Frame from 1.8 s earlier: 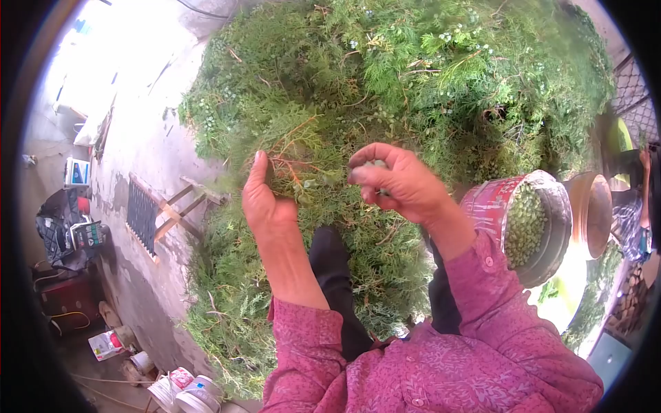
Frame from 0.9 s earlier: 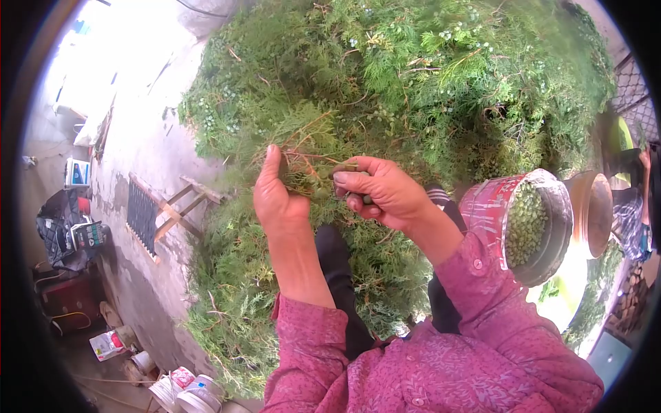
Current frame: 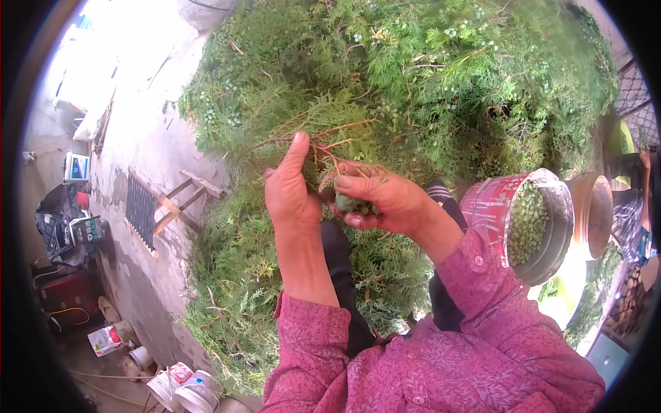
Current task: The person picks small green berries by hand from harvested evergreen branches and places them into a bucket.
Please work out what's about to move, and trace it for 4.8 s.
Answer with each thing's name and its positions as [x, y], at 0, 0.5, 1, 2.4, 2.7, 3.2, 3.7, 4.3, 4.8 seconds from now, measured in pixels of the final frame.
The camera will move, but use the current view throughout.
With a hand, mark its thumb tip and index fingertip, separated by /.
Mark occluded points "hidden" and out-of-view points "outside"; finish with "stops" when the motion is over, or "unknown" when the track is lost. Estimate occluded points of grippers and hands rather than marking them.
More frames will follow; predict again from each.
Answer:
small evergreen sprig with orange stem: [320, 142] [307, 146] [294, 146] [299, 146] [423, 222] hidden hidden hidden hidden
handful of small green berries: [353, 204] [347, 200] [365, 190] [419, 139] [501, 153] hidden hidden hidden hidden
left hand: [296, 135]/[304, 133] [280, 141]/[284, 139] [264, 145]/[276, 141] [268, 141]/[273, 144] [386, 260]/[384, 251] [449, 284]/[448, 274] [367, 255]/[356, 222] [327, 213]/[312, 194] [322, 198]/[313, 174]
right hand: [339, 176]/[331, 186] [337, 165]/[332, 192] [352, 163]/[340, 170] [416, 128]/[409, 120] [503, 136]/[498, 126] [515, 213]/[517, 205] [361, 210]/[356, 208] [380, 213]/[379, 214] [387, 168]/[396, 180]

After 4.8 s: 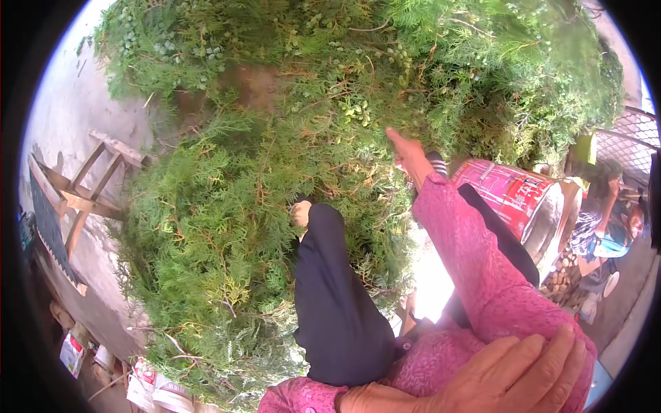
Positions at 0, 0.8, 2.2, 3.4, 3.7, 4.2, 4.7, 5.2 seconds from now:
evergreen sprig with berry cluster: [356, 112] [458, 97] hidden hidden hidden hidden hidden hidden
leafy evergreen branch with thick woody stem: hidden [342, 92] [380, 97] [544, 290] [482, 383] [456, 411] [453, 397] [449, 412]
left hand: [570, 368]/[579, 342] [570, 381]/[589, 345] [575, 360]/[586, 314] [525, 381]/[536, 388] [497, 409]/[492, 407] outside outside outside
right hand: [388, 132]/[394, 146] [485, 103]/[487, 98] [386, 98]/[401, 97] [553, 365]/[559, 344] outside [550, 379]/[550, 375] [547, 384]/[545, 376] outside/[538, 410]

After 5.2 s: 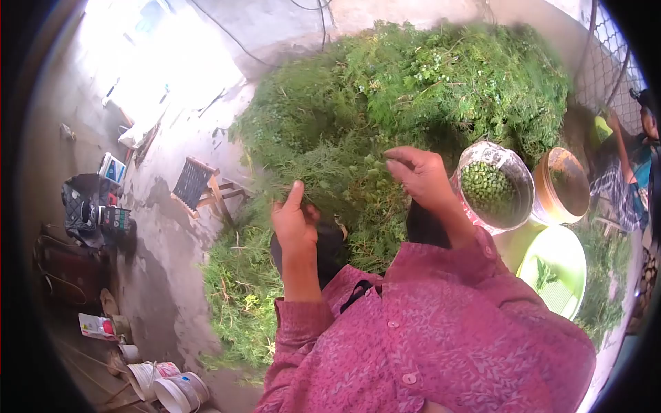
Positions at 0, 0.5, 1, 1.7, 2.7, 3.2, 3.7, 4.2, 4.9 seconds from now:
left hand: [301, 181]/[294, 186] [321, 181]/[312, 183] [281, 176]/[281, 184] [305, 174]/[304, 176] [306, 165]/[304, 178] [281, 175]/[283, 182] [282, 175]/[278, 176] [278, 173]/[280, 180] [264, 171]/[270, 185]
right hand: [387, 172]/[388, 160] [369, 187]/[372, 178] [396, 190]/[387, 194] [342, 201]/[346, 200] [378, 192]/[370, 195] [497, 183]/[501, 171] [381, 206]/[380, 164] [375, 204]/[375, 188] [409, 168]/[399, 169]

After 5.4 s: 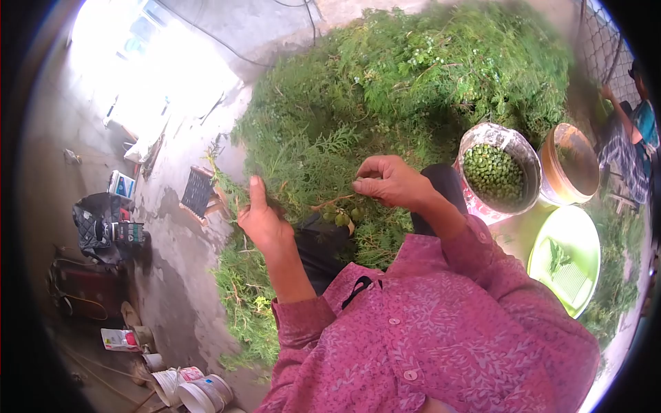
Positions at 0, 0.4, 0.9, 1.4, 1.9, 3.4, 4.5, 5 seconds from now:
leafy evergreen branch with thick woody stem: [305, 178] [305, 175] [304, 167] [307, 166] [302, 172] [303, 170] [304, 169] [300, 163]
left hand: [253, 176]/[261, 195] [251, 172]/[259, 185] [251, 176]/[263, 188] [258, 177]/[268, 191] [258, 168]/[264, 187] [256, 169]/[260, 179] [259, 165]/[266, 178] [272, 169]/[270, 171]
right hand: [356, 186]/[354, 183] [393, 164]/[397, 164] [485, 160]/[495, 148] [354, 185]/[366, 179] [378, 220]/[378, 233] [354, 200]/[350, 191] [378, 206]/[370, 203] [498, 158]/[505, 148]

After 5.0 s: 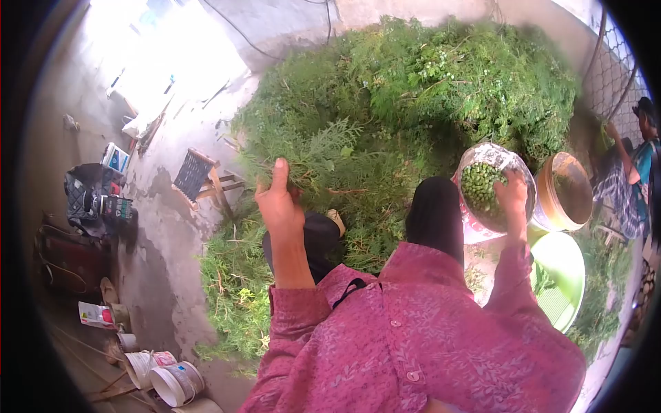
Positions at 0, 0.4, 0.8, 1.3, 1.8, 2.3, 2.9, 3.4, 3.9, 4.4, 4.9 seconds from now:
leafy evergreen branch with thick woody stem: [308, 157] [314, 164] [310, 174] [320, 181] [297, 175] [300, 180] [302, 182] [295, 195] [298, 209] [302, 215] [304, 209]
left hand: [278, 160]/[275, 161] [298, 164]/[293, 165] [291, 168]/[290, 167] [310, 170]/[310, 167] [277, 168]/[276, 171] [285, 176]/[284, 174] [273, 179]/[269, 177] [269, 188]/[275, 170] [267, 191]/[278, 183] [277, 195]/[284, 185] [272, 173]/[280, 180]
right hand: [498, 178]/[505, 169] [378, 171]/[379, 152] [350, 203]/[355, 194] [373, 213]/[373, 207] [411, 169]/[405, 172] [337, 200]/[351, 189] [494, 153]/[499, 143] [402, 191]/[403, 187] [355, 221]/[347, 208] [346, 219]/[336, 220] [348, 227]/[343, 234]

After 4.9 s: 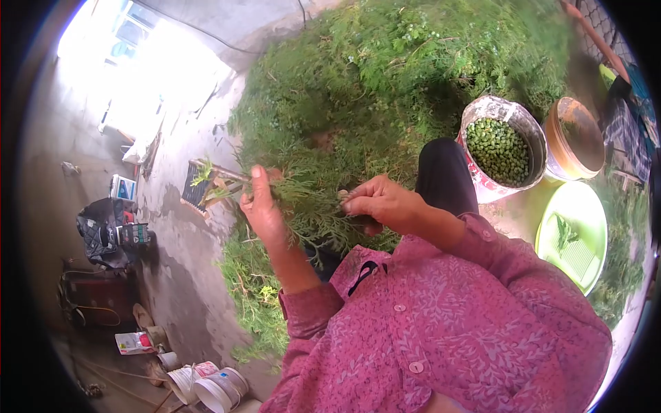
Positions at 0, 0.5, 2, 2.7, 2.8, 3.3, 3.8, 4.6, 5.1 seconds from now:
leafy evergreen branch with thick woody stem: [299, 198] [259, 202] [306, 160] [320, 190] [318, 196] [311, 192] [316, 192] stops
left hand: [259, 169]/[269, 174] [219, 188]/[235, 202] [248, 205]/[252, 198] [291, 182]/[303, 174] [278, 182]/[299, 166] [307, 189]/[319, 178] [287, 188]/[296, 178] stops
right hand: [348, 209]/[345, 217] [496, 125]/[505, 107] [343, 169]/[338, 161] [337, 216]/[327, 203] [340, 220]/[329, 206] [361, 197]/[346, 183] [350, 195]/[348, 176] [331, 235]/[327, 216] [331, 226]/[330, 212]

